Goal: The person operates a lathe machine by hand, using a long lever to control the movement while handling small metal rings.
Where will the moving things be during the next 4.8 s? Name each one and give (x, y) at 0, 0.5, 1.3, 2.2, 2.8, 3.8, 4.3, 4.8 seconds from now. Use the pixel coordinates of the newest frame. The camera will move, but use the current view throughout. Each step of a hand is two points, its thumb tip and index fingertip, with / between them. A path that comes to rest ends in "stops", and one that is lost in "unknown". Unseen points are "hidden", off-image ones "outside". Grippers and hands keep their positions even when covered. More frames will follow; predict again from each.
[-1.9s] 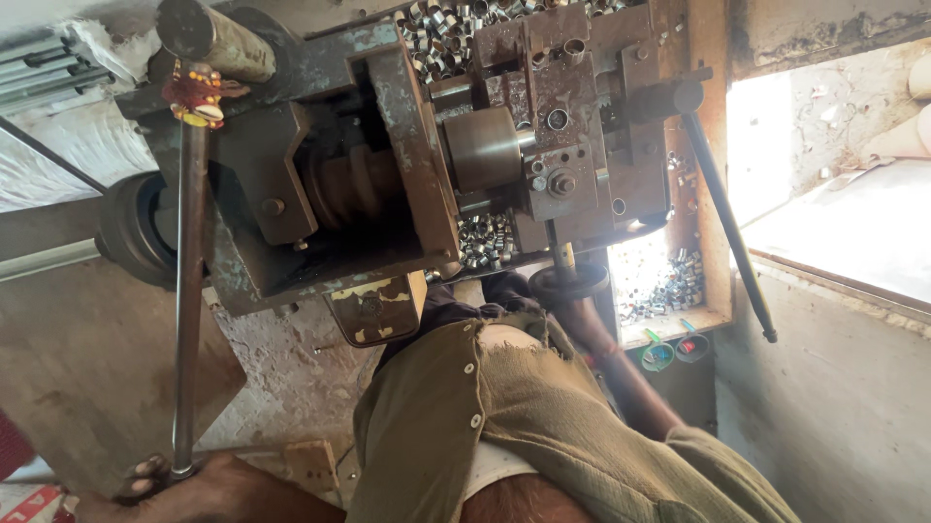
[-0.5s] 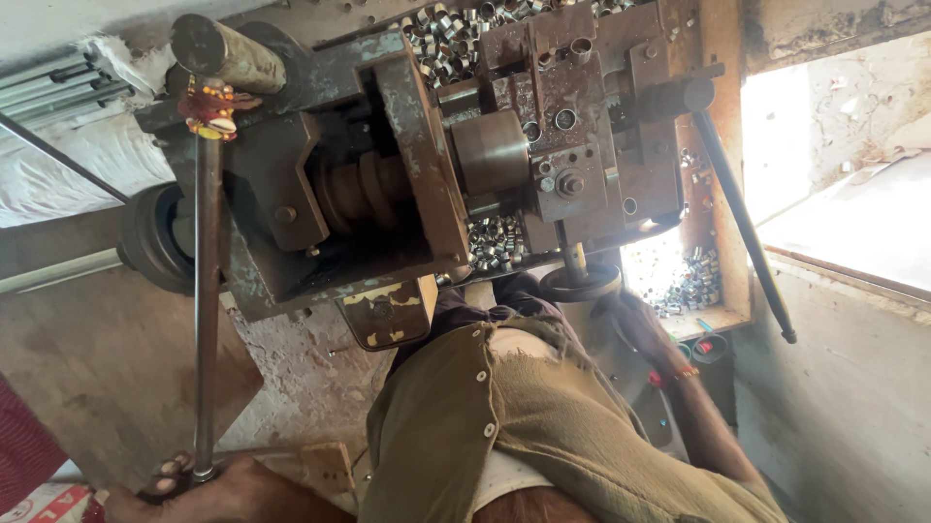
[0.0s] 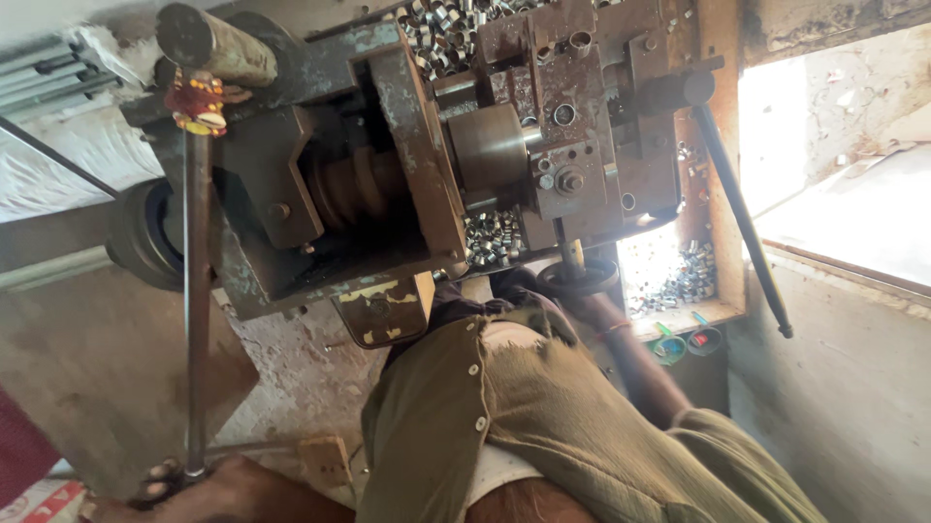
left hand: (91, 498)/(113, 483) (97, 501)/(87, 475) (97, 488)/(128, 476) (119, 488)/(114, 479) (94, 494)/(89, 471) (95, 491)/(128, 477) (113, 486)/(136, 470) (101, 493)/(103, 482)
right hand: (541, 286)/(536, 277) (554, 296)/(550, 292) (624, 267)/(592, 295) (552, 283)/(541, 273) (551, 295)/(548, 293) (544, 285)/(539, 297) (554, 290)/(543, 279) (571, 286)/(567, 286)

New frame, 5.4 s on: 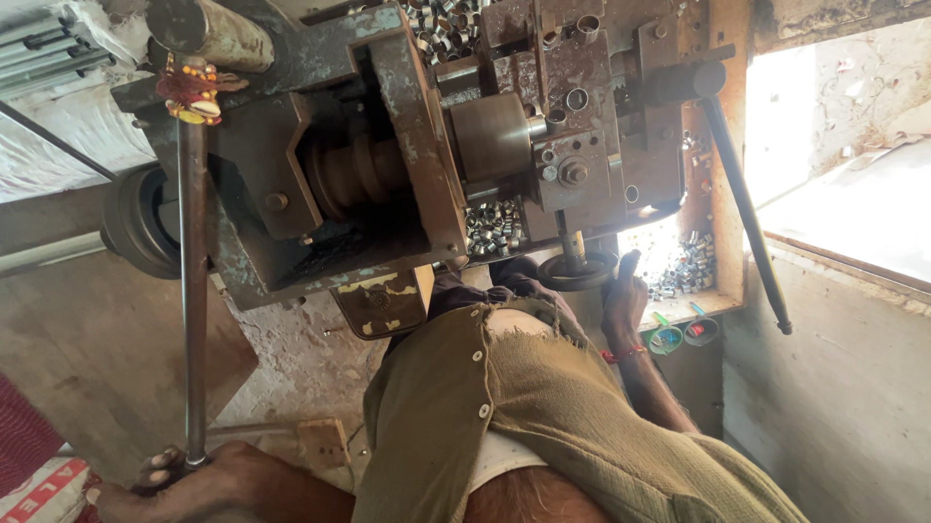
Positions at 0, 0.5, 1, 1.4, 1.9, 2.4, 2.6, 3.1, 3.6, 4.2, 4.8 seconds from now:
left hand: (97, 492)/(134, 475) (99, 491)/(129, 467) (148, 481)/(138, 467) (98, 494)/(137, 474) (96, 492)/(124, 480) (99, 499)/(139, 477) (98, 498)/(137, 476) (100, 490)/(128, 475) (100, 490)/(128, 462) (97, 496)/(118, 470) (104, 497)/(130, 473)
right hand: (640, 252)/(611, 293) (559, 275)/(549, 277) (542, 288)/(538, 284) (547, 287)/(539, 288) (580, 280)/(563, 291) (640, 251)/(611, 295) (608, 268)/(587, 295) (569, 300)/(563, 297) (553, 291)/(550, 292) (621, 258)/(591, 285) (596, 270)/(574, 293)

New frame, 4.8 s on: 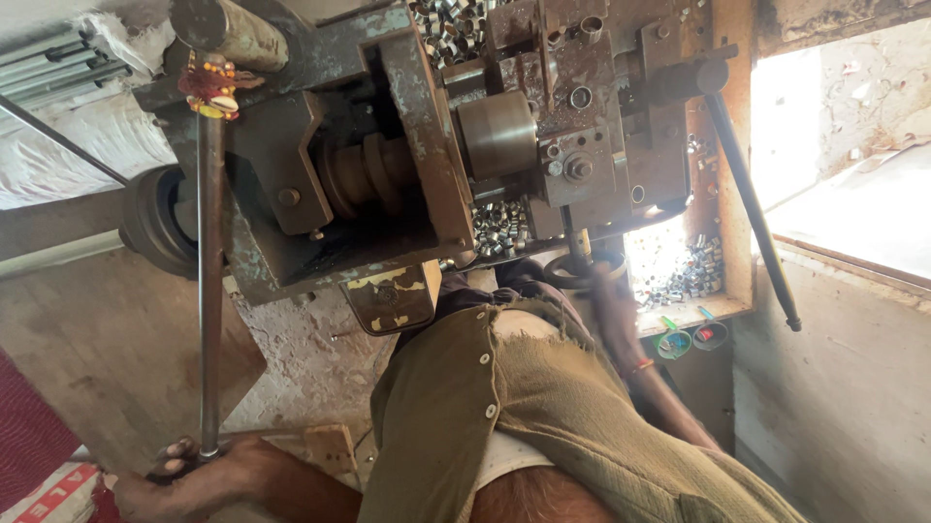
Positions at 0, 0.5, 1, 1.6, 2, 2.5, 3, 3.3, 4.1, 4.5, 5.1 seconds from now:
left hand: (116, 488)/(142, 465) (121, 472)/(147, 464) (116, 483)/(136, 462) (122, 497)/(144, 460) (119, 476)/(142, 458) (109, 476)/(138, 462) (126, 481)/(160, 460) (121, 482)/(146, 456) (119, 486)/(143, 461) (124, 484)/(150, 462) (134, 490)/(160, 459)
right hand: (602, 268)/(580, 292) (573, 288)/(560, 290) (559, 290)/(552, 282) (625, 255)/(602, 268) (651, 246)/(615, 285) (564, 279)/(555, 266) (561, 264)/(556, 258) (583, 282)/(575, 274) (647, 248)/(606, 281) (559, 272)/(553, 278) (561, 268)/(557, 255)

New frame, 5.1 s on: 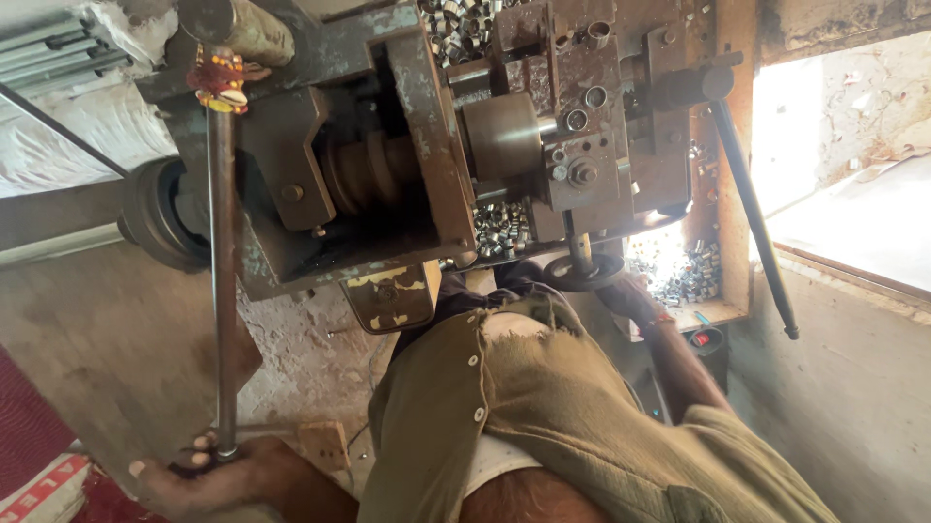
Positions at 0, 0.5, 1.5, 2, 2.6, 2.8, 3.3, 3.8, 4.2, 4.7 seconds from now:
left hand: (130, 488)/(157, 457) (107, 483)/(141, 465) (116, 481)/(144, 460) (129, 470)/(148, 455) (119, 485)/(139, 462) (112, 489)/(137, 463) (119, 499)/(134, 460) (117, 492)/(141, 457) (131, 493)/(159, 458) (121, 493)/(143, 457)
right hand: (562, 271)/(557, 258) (587, 283)/(572, 271) (565, 278)/(552, 279) (550, 280)/(552, 270) (574, 274)/(564, 265) (579, 278)/(563, 285) (649, 250)/(619, 290) (569, 278)/(557, 270) (559, 278)/(553, 274) (596, 277)/(581, 264)

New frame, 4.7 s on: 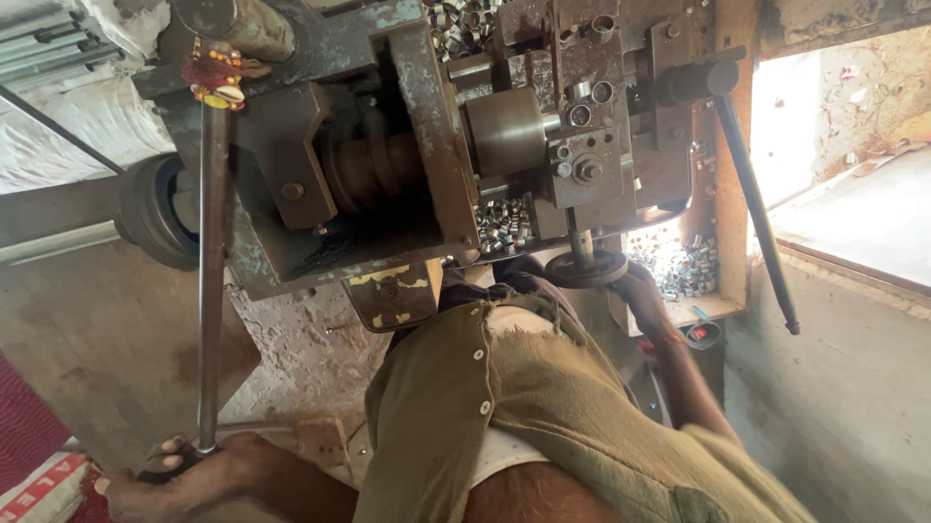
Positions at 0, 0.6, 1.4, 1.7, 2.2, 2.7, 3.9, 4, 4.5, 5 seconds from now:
long steel lever: (211, 278) (213, 277) (204, 277) (219, 282) (218, 282) (212, 280) (229, 282) (227, 281) (228, 280) (220, 281)
left hand: (115, 493)/(138, 456) (112, 499)/(125, 458) (123, 491)/(128, 454) (186, 464)/(139, 474) (126, 490)/(135, 460) (127, 478)/(139, 457) (184, 449)/(131, 487) (167, 454)/(117, 489) (160, 468)/(127, 458) (159, 444)/(104, 484)
right hand: (595, 275)/(581, 261) (645, 254)/(610, 283) (599, 277)/(587, 274) (563, 274)/(555, 270) (588, 275)/(582, 257) (640, 255)/(604, 265) (570, 271)/(560, 264) (566, 271)/(557, 267) (568, 278)/(567, 269) (648, 252)/(608, 271)

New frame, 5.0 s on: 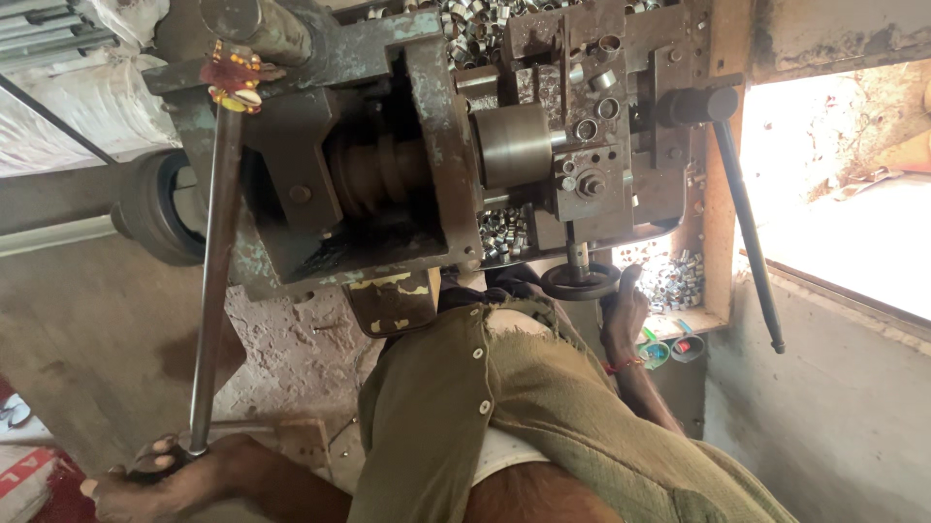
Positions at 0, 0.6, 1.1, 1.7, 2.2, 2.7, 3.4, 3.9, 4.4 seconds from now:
left hand: (145, 445)/(86, 486) (136, 447)/(90, 473) (175, 442)/(119, 485) (114, 474)/(91, 462) (97, 492)/(89, 451) (99, 493)/(103, 457) (127, 488)/(124, 467) (106, 483)/(101, 457) (104, 482)/(96, 459)
right hand: (641, 264)/(601, 282) (547, 282)/(543, 279) (559, 287)/(555, 272) (577, 278)/(570, 268) (639, 266)/(599, 285) (612, 273)/(586, 289) (559, 283)/(551, 282) (572, 282)/(566, 275) (634, 266)/(594, 276)

